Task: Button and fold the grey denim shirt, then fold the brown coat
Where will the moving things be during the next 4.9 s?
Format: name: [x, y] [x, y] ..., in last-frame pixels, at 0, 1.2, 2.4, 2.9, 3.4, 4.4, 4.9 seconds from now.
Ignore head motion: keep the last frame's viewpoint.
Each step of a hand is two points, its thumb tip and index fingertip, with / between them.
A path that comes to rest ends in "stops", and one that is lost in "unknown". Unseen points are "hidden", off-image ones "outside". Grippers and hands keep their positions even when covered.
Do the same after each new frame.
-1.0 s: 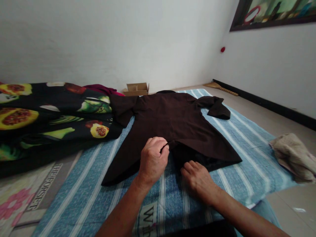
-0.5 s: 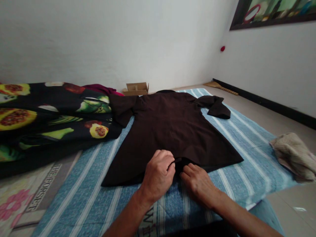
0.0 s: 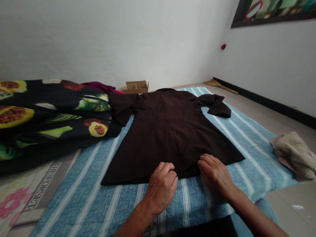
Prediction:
left hand: [175, 176]/[177, 181] [173, 169]/[178, 175] [160, 164]/[159, 158] [142, 163]/[137, 155] [147, 148]/[140, 139] [144, 140]/[137, 132] [145, 141]/[139, 134]
right hand: [201, 166]/[198, 168] [243, 156]/[238, 152] unknown

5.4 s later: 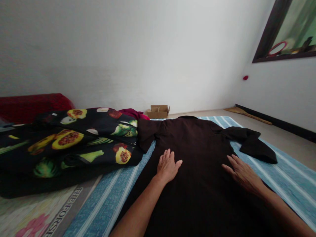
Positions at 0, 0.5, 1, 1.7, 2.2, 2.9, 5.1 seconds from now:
dark brown coat: [194, 167] [194, 167] [194, 167] [194, 167] [189, 152] [190, 152] [194, 156]
left hand: [180, 160]/[172, 153] [172, 154]/[163, 149] [167, 150]/[158, 145] [170, 141]/[162, 137] [169, 141]/[161, 137] [168, 141]/[161, 138] [171, 145]/[166, 141]
right hand: [228, 170]/[223, 165] [220, 162]/[219, 157] [216, 157]/[220, 150] [216, 153]/[221, 148] [228, 140]/[228, 144] [226, 137]/[228, 138] unknown

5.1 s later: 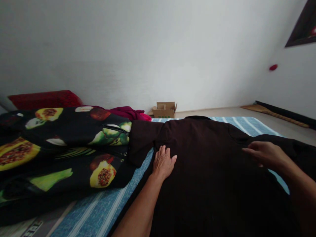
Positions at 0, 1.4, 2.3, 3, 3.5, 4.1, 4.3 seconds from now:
dark brown coat: [207, 175] [198, 172] [200, 170] [203, 171] [203, 171] [205, 174] [205, 176]
left hand: [175, 156]/[169, 149] [173, 152]/[165, 145] [202, 144]/[196, 138] [209, 144]/[199, 135] [209, 139]/[199, 134] [212, 137]/[201, 132] [223, 150]/[209, 140]

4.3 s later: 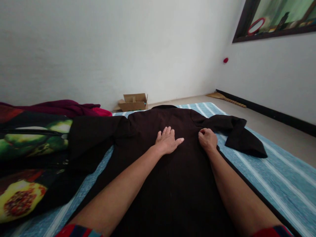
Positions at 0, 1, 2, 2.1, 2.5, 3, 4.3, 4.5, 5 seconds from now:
dark brown coat: [169, 165] [167, 170] [169, 196] [169, 196] [169, 196] [169, 196] [169, 202] [168, 202] [168, 205]
left hand: [183, 137]/[173, 130] [196, 172]/[185, 154] outside/[205, 234] outside outside outside outside outside outside
right hand: [202, 133]/[200, 134] [203, 133]/[201, 134] [195, 191]/[194, 172] [198, 198]/[196, 178] [204, 236]/[200, 208] outside outside outside outside

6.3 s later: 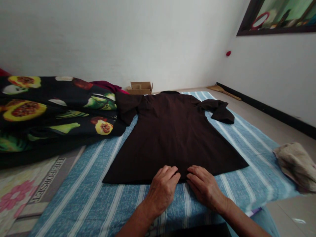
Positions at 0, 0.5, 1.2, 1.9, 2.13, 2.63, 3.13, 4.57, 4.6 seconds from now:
left hand: [177, 177]/[182, 176] [177, 178]/[183, 179] [163, 173]/[168, 171] [157, 190]/[163, 188] [158, 200]/[165, 197] [137, 183]/[145, 178] [139, 179]/[144, 176] unknown
right hand: [191, 180]/[186, 178] [193, 179]/[187, 179] [199, 179]/[193, 177] [207, 184]/[201, 178] [208, 185]/[202, 179] [208, 183]/[202, 178] [208, 180]/[201, 176] [207, 178]/[198, 174] [207, 178]/[198, 174]

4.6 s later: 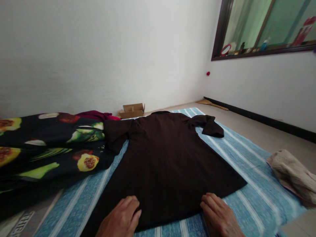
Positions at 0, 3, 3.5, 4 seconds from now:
dark brown coat: [164, 157] [164, 157] [164, 157] [162, 137]

